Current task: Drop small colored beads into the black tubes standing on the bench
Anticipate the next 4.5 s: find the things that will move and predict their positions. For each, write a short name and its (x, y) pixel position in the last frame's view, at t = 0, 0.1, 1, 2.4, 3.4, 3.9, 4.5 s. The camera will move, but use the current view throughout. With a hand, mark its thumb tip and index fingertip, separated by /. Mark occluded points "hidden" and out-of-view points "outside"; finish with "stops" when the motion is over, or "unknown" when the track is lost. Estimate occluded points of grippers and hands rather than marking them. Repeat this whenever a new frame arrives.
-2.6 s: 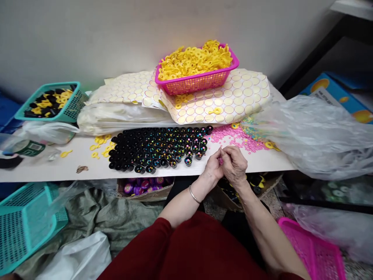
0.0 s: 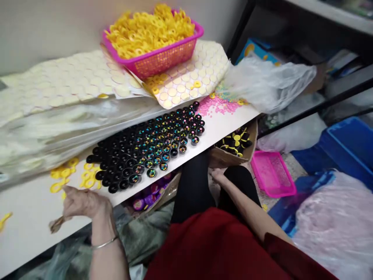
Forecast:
handful of pink beads: hidden hidden (179, 168) (188, 168) (191, 171) stops
left hand: (62, 187)/(75, 200) (60, 193)/(74, 204) (161, 158)/(178, 152) (180, 156)/(192, 152) (183, 159)/(196, 156) (182, 160)/(194, 157) (182, 161)/(193, 158)

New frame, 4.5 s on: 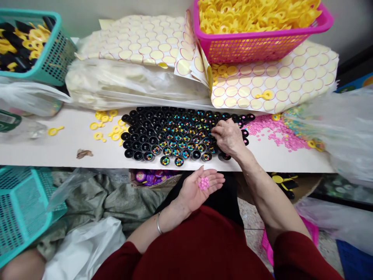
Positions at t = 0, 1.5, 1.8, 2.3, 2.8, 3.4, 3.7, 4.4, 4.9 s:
handful of pink beads: (203, 184) (199, 175) (200, 178) (208, 181) (208, 178) (204, 178) stops
left hand: (202, 166)/(216, 172) (186, 155)/(210, 157) (191, 157)/(212, 159) (208, 162)/(220, 170) (200, 156)/(219, 163) (201, 159)/(215, 163) stops
right hand: (211, 132)/(210, 136) (206, 171)/(202, 172) (206, 174)/(206, 175) (220, 175)/(217, 175) (219, 168)/(218, 169) (219, 142)/(220, 145) (218, 140)/(220, 145) (221, 145)/(218, 148) (212, 170)/(210, 170)

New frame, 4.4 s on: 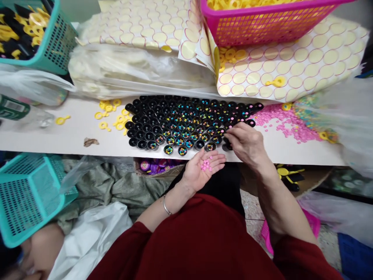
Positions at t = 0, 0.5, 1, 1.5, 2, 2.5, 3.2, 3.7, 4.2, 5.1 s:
handful of pink beads: (206, 165) (207, 166) (208, 168) (209, 172) (208, 170) (210, 176) stops
left hand: (202, 148)/(218, 152) (202, 149)/(220, 153) (207, 151)/(219, 156) (216, 158)/(215, 161) (212, 155)/(219, 159) (218, 164)/(225, 171) stops
right hand: (225, 134)/(223, 138) (215, 159)/(213, 159) (219, 159)/(215, 159) (218, 160)/(214, 161) (221, 151)/(218, 150) (218, 138)/(217, 141) (218, 137)/(217, 142) (225, 134)/(222, 135) (223, 129)/(220, 132) (222, 130)/(218, 131)

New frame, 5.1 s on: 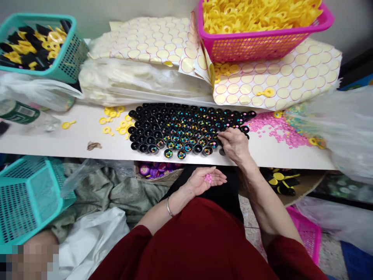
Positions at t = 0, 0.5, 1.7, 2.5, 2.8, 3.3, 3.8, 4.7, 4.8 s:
left hand: (214, 167)/(221, 173) (213, 167)/(221, 173) (203, 159)/(224, 165) (203, 158)/(221, 168) stops
right hand: (219, 135)/(216, 136) (219, 135)/(217, 137) (216, 174)/(214, 174) (223, 154)/(221, 154) (222, 135)/(220, 138) (223, 137)/(220, 139) (218, 136)/(218, 140) (210, 172)/(210, 176) (211, 170)/(212, 174)

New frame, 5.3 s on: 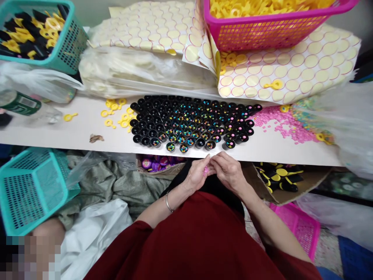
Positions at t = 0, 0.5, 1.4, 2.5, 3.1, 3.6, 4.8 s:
handful of pink beads: (206, 170) (203, 169) (200, 162) (201, 164) (202, 166) (198, 166) (199, 166)
left hand: (210, 154)/(215, 162) (211, 156)/(211, 160) (204, 146)/(210, 153) (196, 143)/(209, 152) (210, 151)/(209, 158) (201, 151)/(207, 155) (196, 147)/(208, 154)
right hand: (213, 161)/(209, 163) (211, 158)/(209, 162) (214, 144)/(213, 149) (207, 162)/(205, 161) (211, 160)/(208, 157) (205, 143)/(205, 143) (205, 164)/(203, 163)

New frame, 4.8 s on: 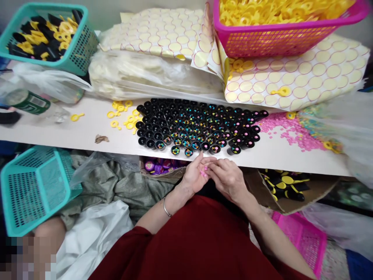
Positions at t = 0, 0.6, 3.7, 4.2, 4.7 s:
handful of pink beads: (205, 171) (213, 182) (214, 183) (213, 183) (210, 181)
clear plastic bag of colored beads: (346, 136) (346, 136) hidden hidden (325, 141)
left hand: (202, 151)/(215, 159) (218, 168)/(227, 176) (220, 169)/(229, 177) (219, 170)/(228, 177) (216, 169)/(223, 175)
right hand: (211, 169)/(208, 168) (282, 127)/(279, 127) unknown

